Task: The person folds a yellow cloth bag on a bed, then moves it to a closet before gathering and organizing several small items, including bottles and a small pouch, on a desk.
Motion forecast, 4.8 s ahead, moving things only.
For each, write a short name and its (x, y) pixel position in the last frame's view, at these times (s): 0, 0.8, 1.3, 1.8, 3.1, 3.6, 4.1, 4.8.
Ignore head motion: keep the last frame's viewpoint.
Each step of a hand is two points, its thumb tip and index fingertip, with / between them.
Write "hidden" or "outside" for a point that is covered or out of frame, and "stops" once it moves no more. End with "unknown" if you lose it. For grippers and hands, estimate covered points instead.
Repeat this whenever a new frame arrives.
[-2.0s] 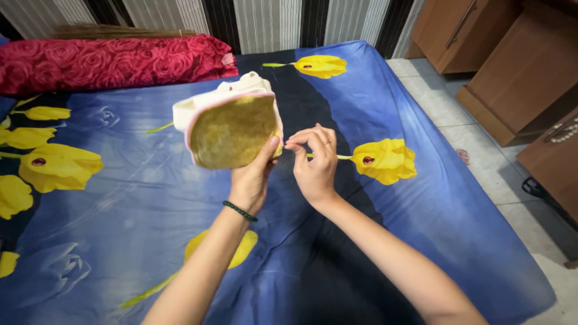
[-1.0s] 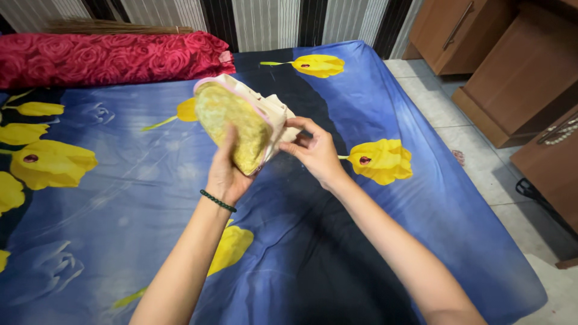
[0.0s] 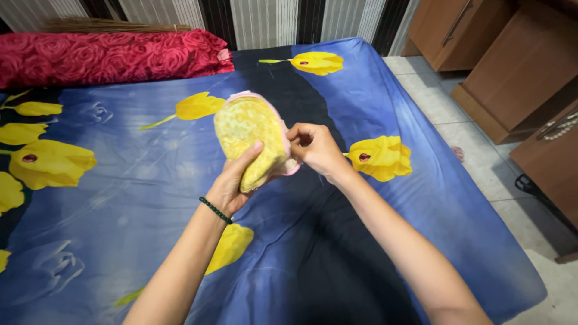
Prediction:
yellow zip pouch bag with pink trim: (253, 141) (226, 134) (236, 121) (213, 120) (240, 143) (261, 111) (231, 117) (216, 116)
left hand: (256, 146)/(266, 141) (246, 140)/(231, 129) (263, 138)/(254, 126) (240, 130)/(231, 124) (256, 150)/(248, 133) (223, 147)/(245, 129) (246, 128)/(246, 119) (237, 126)/(231, 118)
right hand: (286, 146)/(282, 142) (266, 148)/(270, 152) (273, 133)/(286, 136) (254, 161)/(255, 148) (269, 144)/(277, 146) (284, 129)/(278, 128) (271, 142)/(284, 127) (261, 153)/(260, 147)

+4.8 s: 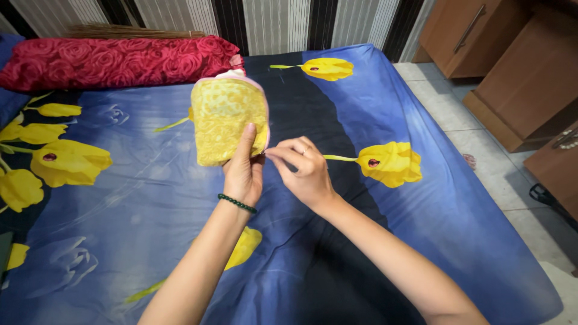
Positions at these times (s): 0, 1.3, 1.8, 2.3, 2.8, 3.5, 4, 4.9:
yellow zip pouch bag with pink trim: (230, 119) (252, 131) (251, 143) (269, 132) (259, 127) (237, 123) (234, 123) (257, 126)
left hand: (250, 129)/(244, 121) (259, 145)/(249, 118) (264, 155)/(259, 131) (236, 152)/(259, 134) (260, 134)/(271, 122) (251, 130)/(255, 121) (247, 127)/(254, 120) (284, 143)/(281, 136)
right hand: (273, 156)/(272, 149) (289, 135)/(288, 121) (277, 143)/(289, 148) (292, 128)/(303, 135) (294, 136)/(295, 123) (266, 164)/(275, 155) (267, 163)/(270, 158) (301, 135)/(303, 132)

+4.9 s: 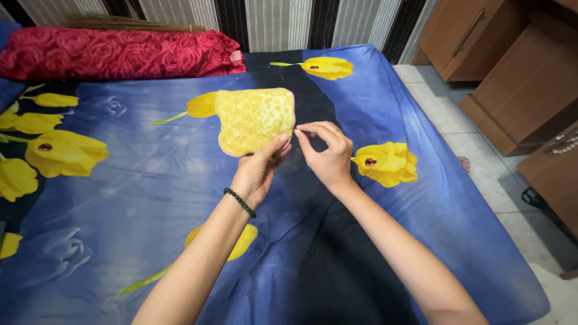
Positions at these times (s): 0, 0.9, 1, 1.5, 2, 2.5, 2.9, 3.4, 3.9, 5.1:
yellow zip pouch bag with pink trim: (256, 121) (244, 130) (238, 130) (242, 143) (278, 149) (269, 189) (282, 175) (274, 183) (257, 173) (274, 146)
left hand: (282, 139)/(280, 132) (256, 129)/(254, 120) (251, 129)/(245, 122) (261, 141)/(244, 135) (280, 155)/(266, 119) (275, 173)/(271, 165) (274, 148)/(283, 151) (272, 145)/(285, 152) (251, 133)/(254, 142) (283, 157)/(283, 147)
right hand: (299, 131)/(302, 128) (279, 145)/(281, 142) (277, 145)/(279, 141) (284, 131)/(282, 130) (297, 124)/(298, 123) (287, 167)/(289, 164) (295, 144)/(298, 141) (295, 145)/(298, 142) (285, 155)/(286, 150) (296, 146)/(299, 147)

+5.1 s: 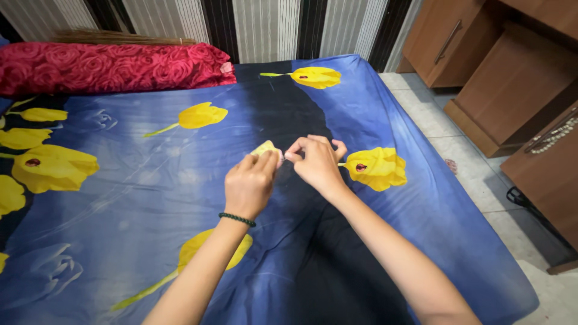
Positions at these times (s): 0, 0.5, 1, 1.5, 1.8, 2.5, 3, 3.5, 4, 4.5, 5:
yellow zip pouch bag with pink trim: (266, 153) (279, 163) (268, 161) (258, 172) (261, 166) (251, 165) (195, 196) (86, 254) hidden hidden hidden
left hand: (276, 164)/(276, 154) (274, 162)/(273, 155) (267, 175)/(265, 156) (267, 182)/(274, 164) (260, 182)/(265, 167) (275, 174)/(272, 166) (270, 168)/(259, 169) (40, 287)/(2, 274) unknown
right hand: (288, 153)/(291, 153) (288, 150)/(288, 152) (278, 161)/(280, 160) (289, 155)/(290, 154) (281, 158)/(283, 157) (280, 145)/(283, 142) (258, 186)/(251, 151) (89, 273)/(70, 239) unknown

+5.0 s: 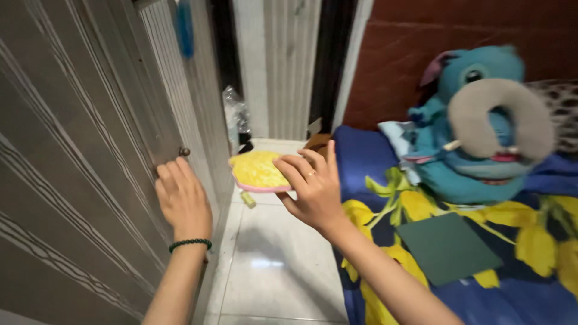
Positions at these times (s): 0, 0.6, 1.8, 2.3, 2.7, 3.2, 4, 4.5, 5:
yellow zip pouch bag with pink trim: (264, 172) (272, 161) (277, 185) (244, 135) (247, 162) (229, 184) (256, 199) (217, 192) (191, 205)
wide grey striped wardrobe door: (77, 172) (96, 167) (130, 232) (57, 164) (84, 200) stops
narrow grey striped wardrobe door: (194, 113) (194, 113) (194, 113) (194, 113) (194, 113) (189, 107) (277, 104) (289, 105) (289, 105)
left hand: (186, 178)/(179, 161) (248, 196)/(246, 190) (335, 236)/(318, 232) (247, 175)/(237, 159) (233, 182)/(226, 150) (193, 201)/(205, 186) (245, 220)/(249, 201) (230, 216)/(222, 194) (214, 226)/(201, 210)
right hand: (279, 189)/(276, 161) (284, 176)/(279, 154) (279, 196)/(277, 182) (245, 145)/(254, 128) (250, 165)/(245, 147) (182, 156)/(184, 150) (264, 213)/(258, 193) (229, 208)/(222, 193) (197, 216)/(192, 206)

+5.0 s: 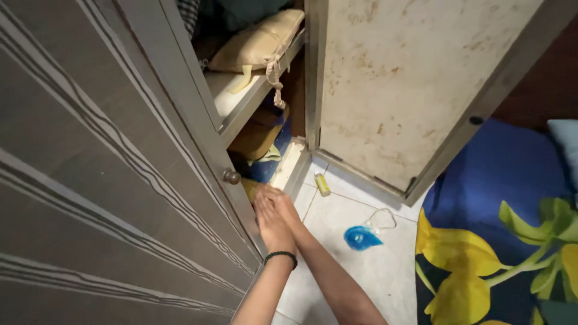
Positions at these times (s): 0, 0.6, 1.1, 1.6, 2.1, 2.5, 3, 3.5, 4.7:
narrow grey striped wardrobe door: (411, 86) (411, 86) (411, 86) (405, 87) (285, 99) (277, 126) (269, 117) stops
blue teardrop hanging air freshener: (361, 238) (361, 238) (361, 238) (361, 238) (361, 238) (361, 238) (361, 238) (359, 241) (256, 224)
left hand: (275, 217)/(265, 195) (284, 235)/(270, 220) (293, 230)/(292, 209) (384, 226)/(382, 196) (280, 212)/(281, 182) (255, 211)/(260, 181) (253, 214)/(258, 181) (264, 226)/(259, 191) (246, 220)/(242, 202)
right hand: (261, 200)/(257, 187) (304, 206)/(296, 184) (384, 187)/(417, 177) (403, 199)/(413, 198) (257, 243)/(265, 216) (290, 245)/(295, 215) (388, 242)/(387, 224) (363, 230)/(368, 226) (238, 144)/(236, 137)

